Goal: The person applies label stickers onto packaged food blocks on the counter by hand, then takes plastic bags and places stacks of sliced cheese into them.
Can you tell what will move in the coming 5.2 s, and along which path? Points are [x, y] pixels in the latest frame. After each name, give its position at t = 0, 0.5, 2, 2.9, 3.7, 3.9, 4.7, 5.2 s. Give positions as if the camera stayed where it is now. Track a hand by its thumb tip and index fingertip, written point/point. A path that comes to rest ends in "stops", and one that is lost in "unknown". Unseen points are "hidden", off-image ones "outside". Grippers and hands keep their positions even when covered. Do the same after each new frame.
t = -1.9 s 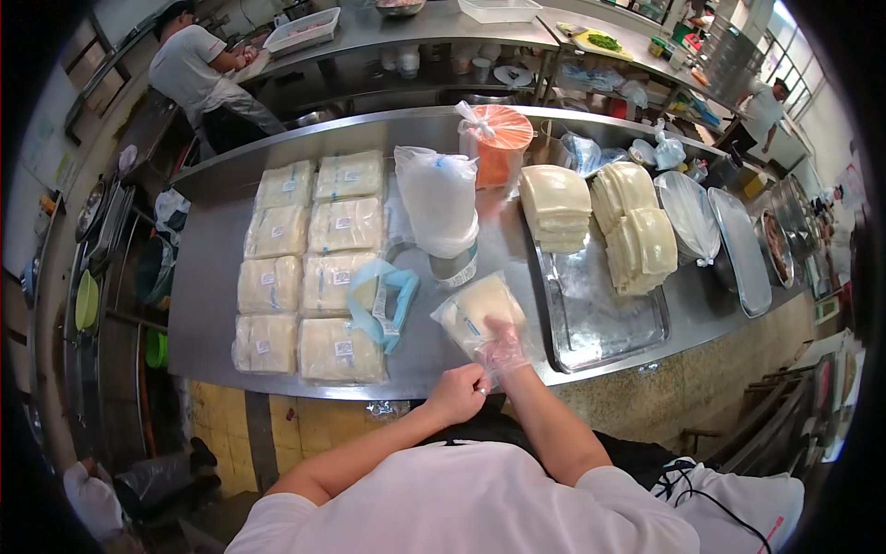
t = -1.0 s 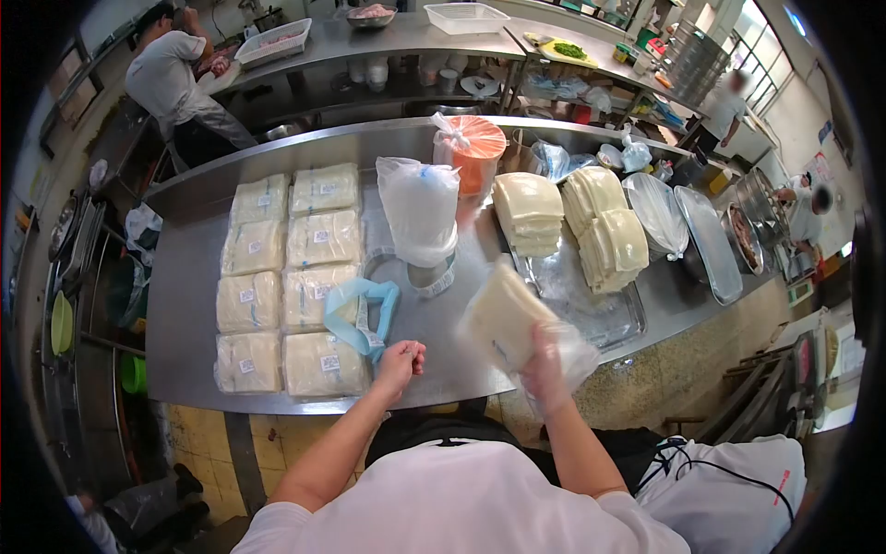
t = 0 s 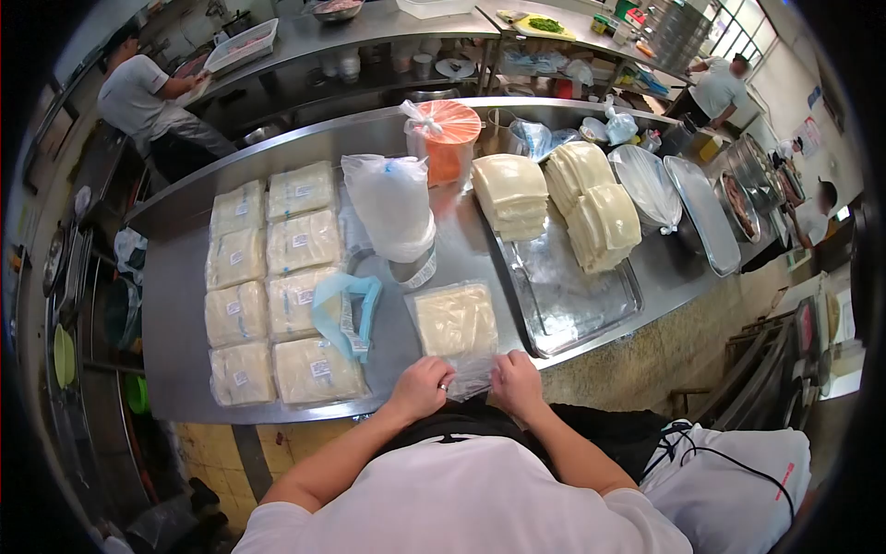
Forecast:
bagged block of sliced cheese: [454, 324] [451, 319] [434, 304] [311, 260] [299, 187] stops
clear plastic bag: [388, 204] [388, 204] [388, 204] [388, 204] [388, 204] [388, 204] [447, 235] [511, 302]
left hand: [449, 379]/[448, 376] [448, 342]/[440, 315] [437, 325]/[428, 311] [268, 260]/[276, 255] [264, 196]/[257, 193] [270, 215]/[266, 208] [418, 266]/[422, 253] [506, 289]/[495, 262]
right hand: [494, 372]/[498, 363] [469, 310]/[482, 289] [446, 303]/[444, 298] [311, 244]/[315, 238] [307, 182]/[311, 168] [280, 183]/[280, 156] [535, 154]/[518, 178] [526, 200]/[528, 162]

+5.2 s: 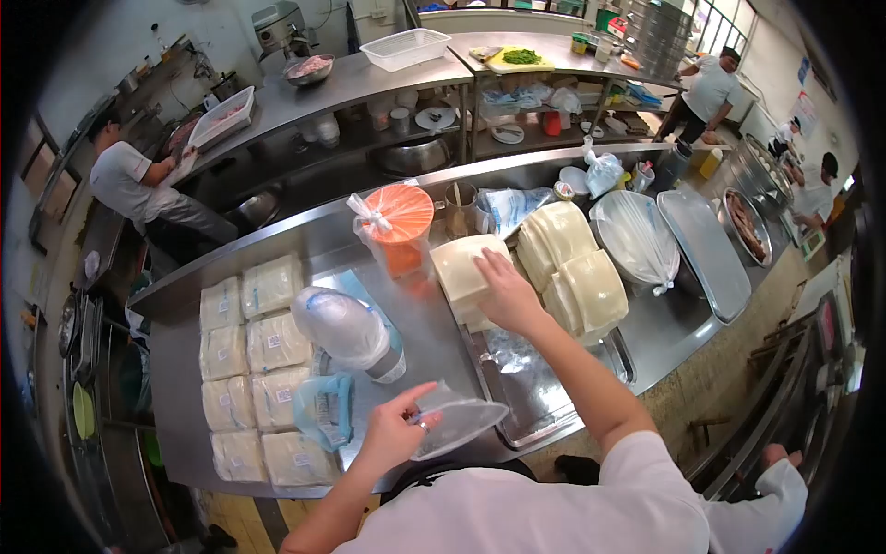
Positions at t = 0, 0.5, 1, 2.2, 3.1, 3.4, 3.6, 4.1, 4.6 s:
clear plastic bag: [454, 422] [466, 439] [435, 423] [416, 440] [464, 432] [438, 417] [436, 420] [405, 424] [411, 445]
stack of cheese slices: [468, 267] [475, 270] [500, 234] [456, 449] [475, 426] [458, 407] [443, 407] [420, 415] [417, 435]
left hand: [439, 420]/[430, 389] [459, 428]/[456, 421] [418, 413]/[419, 408] [397, 486]/[400, 473] [449, 475]/[439, 472] [441, 472]/[431, 477] [447, 479]/[438, 480] [453, 453]/[449, 443] [463, 479]/[463, 474]
right hand: [480, 301]/[478, 258] [464, 281]/[448, 262] [518, 225]/[502, 211] [445, 470]/[452, 445] [474, 450]/[470, 422] [458, 415]/[456, 405] [446, 414]/[441, 416] [425, 438]/[419, 437] [420, 451]/[413, 448]

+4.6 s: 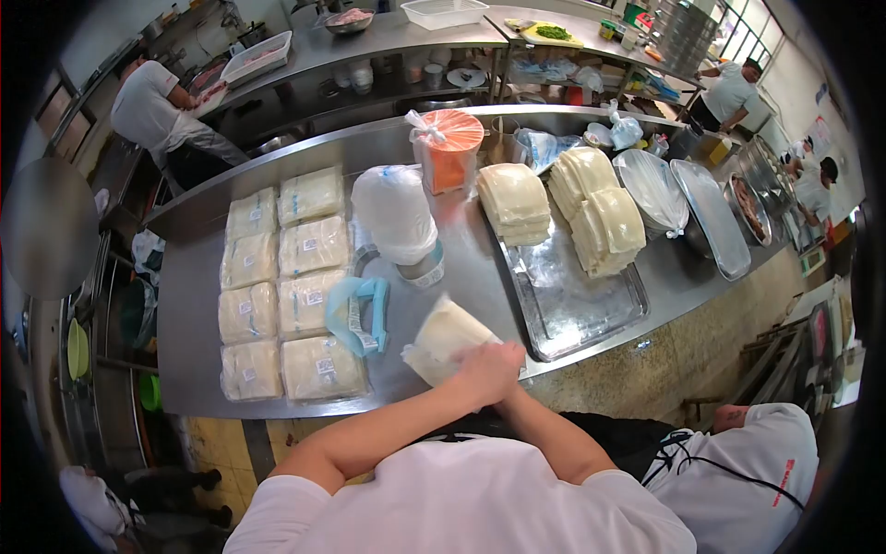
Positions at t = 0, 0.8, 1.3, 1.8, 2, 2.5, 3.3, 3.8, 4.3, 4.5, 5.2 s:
clear plastic bag: [450, 343] [469, 358] [473, 363] [463, 360] [441, 337] [451, 332] [459, 362] [499, 357] [447, 333] stops
stack of cheese slices: [451, 341] [460, 355] [465, 363] [456, 360] [452, 333] [456, 327] [446, 353] [483, 341] [446, 325] [447, 325] [456, 322]
left hand: [511, 368]/[510, 363] [430, 313]/[432, 312] [439, 292]/[446, 298] [449, 300]/[439, 293] [506, 359]/[500, 346] [479, 376]/[475, 371] [432, 317]/[422, 315] [427, 351]/[426, 366] [436, 388]/[431, 364] [439, 392]/[436, 364] [438, 361]/[439, 356]
right hand: [459, 350]/[452, 348] [482, 366]/[468, 341] [483, 379]/[475, 360] [468, 362]/[461, 353] [469, 335]/[456, 330] [464, 338]/[456, 336] [475, 338]/[453, 334] [539, 327]/[496, 318] [441, 382]/[440, 342] [451, 391]/[453, 359] [421, 342]/[418, 318]

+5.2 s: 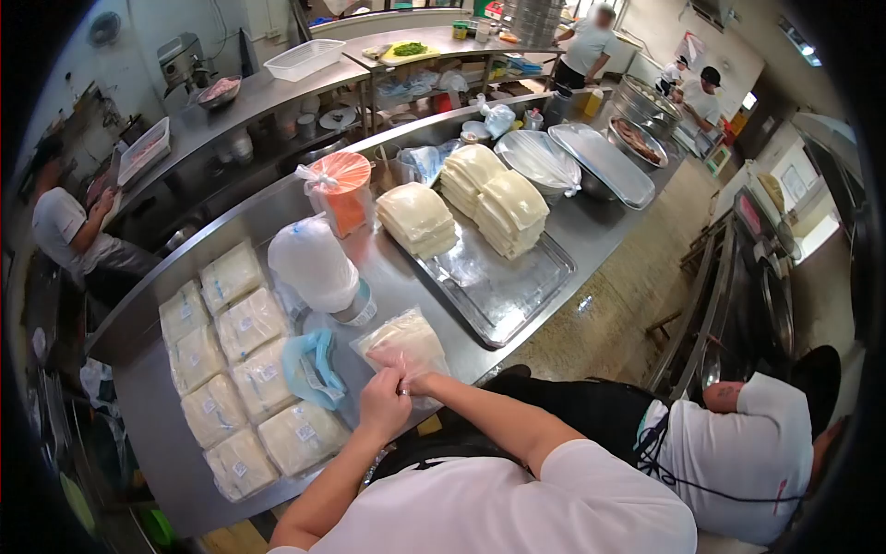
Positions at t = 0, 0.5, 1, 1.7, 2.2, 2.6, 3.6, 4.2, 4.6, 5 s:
clear plastic bag: [403, 352] [398, 345] [402, 358] [399, 356] [405, 359] [397, 349] [304, 404] [248, 322] stops
stack of cheese slices: [406, 345] [400, 342] [398, 347] [395, 345] [400, 351] [397, 349] [304, 404] [248, 322] stops
left hand: [405, 383]/[404, 379] [407, 385]/[404, 382] [353, 346]/[348, 348] [407, 397]/[392, 400] [390, 399]/[402, 406] [434, 374]/[412, 344] [257, 394]/[287, 387] [222, 336]/[219, 338] [217, 337]/[209, 330] [271, 352]/[264, 341]
right hand: [382, 375]/[370, 355] [375, 375]/[359, 349] [408, 401]/[397, 371] [448, 368]/[457, 363] [451, 360]/[448, 368] [427, 339]/[430, 319] [282, 368]/[297, 368] [267, 316]/[273, 311] [229, 299]/[224, 280] [268, 229]/[282, 225]

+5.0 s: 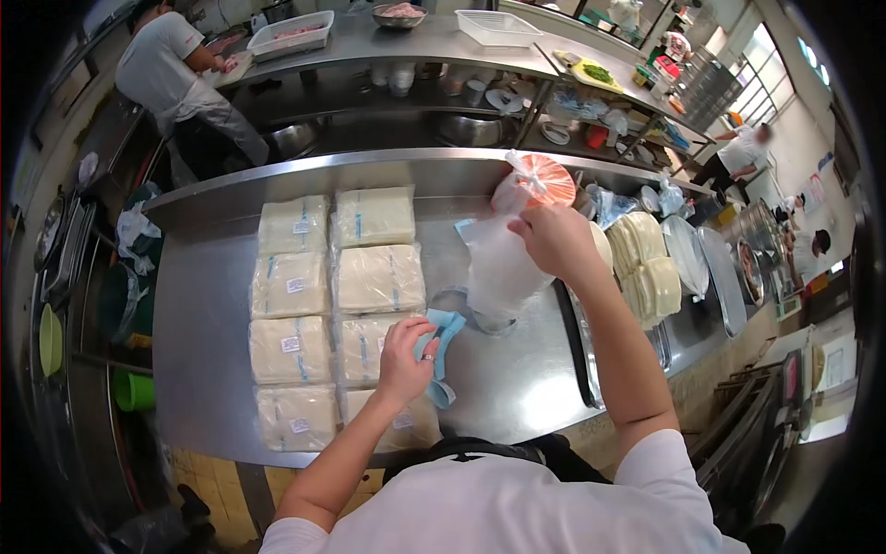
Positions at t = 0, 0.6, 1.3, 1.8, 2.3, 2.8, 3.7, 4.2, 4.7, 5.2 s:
clear plastic bag: [504, 263] [578, 346] [562, 369] [546, 394] [539, 396] [539, 396] [517, 376] [537, 365] [540, 368] [535, 350]
stack of cheese slices: [599, 245] [599, 245] [599, 245] [591, 248] [591, 248] [638, 248] [582, 415] [573, 397] [573, 390] [581, 386]
left hand: [434, 343]/[431, 328] [566, 360]/[569, 344] [598, 373]/[592, 348] [577, 377]/[567, 373] [566, 379]/[558, 376] [558, 378]/[550, 378] [575, 402]/[576, 391] [553, 420]/[559, 410] [564, 417]/[570, 397] [582, 372]/[580, 369]
right hand: [517, 226]/[528, 227] [688, 286]/[669, 300] [649, 274]/[651, 262] [579, 246]/[589, 228] [581, 242]/[586, 225] [653, 249]/[644, 239] [598, 420]/[581, 398] [579, 398]/[570, 382] [571, 397]/[571, 383] [583, 391]/[582, 378]

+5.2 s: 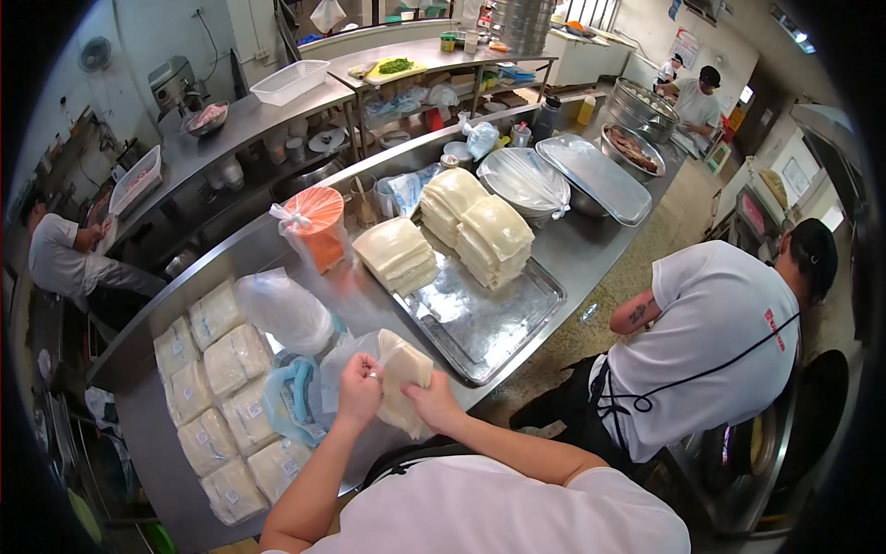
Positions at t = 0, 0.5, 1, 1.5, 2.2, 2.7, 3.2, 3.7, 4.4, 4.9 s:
clear plastic bag: [349, 366] [358, 387] [378, 393] [376, 397] [371, 396] [371, 401] [377, 426] [382, 403] [363, 408] [357, 417]
stack of cheese slices: [403, 381] [394, 418] [392, 390] [386, 390] [378, 391] [380, 393] [373, 426] [388, 396] [370, 401] [365, 409]
left hand: [381, 370]/[380, 368] [411, 380]/[412, 368] [382, 424]/[377, 430] [395, 446]/[391, 447] [406, 450]/[403, 452] [400, 445]/[394, 449] [326, 386]/[339, 390] [391, 451]/[374, 442] [400, 473]/[399, 475] [403, 449]/[393, 441]
right hand: [403, 386]/[399, 374] [386, 399]/[382, 386] [394, 378]/[384, 372] [391, 388]/[382, 384] [383, 383]/[369, 384] [383, 396]/[380, 394] [380, 430]/[372, 414] [401, 400]/[396, 398] [388, 399]/[378, 395] [385, 412]/[377, 407]

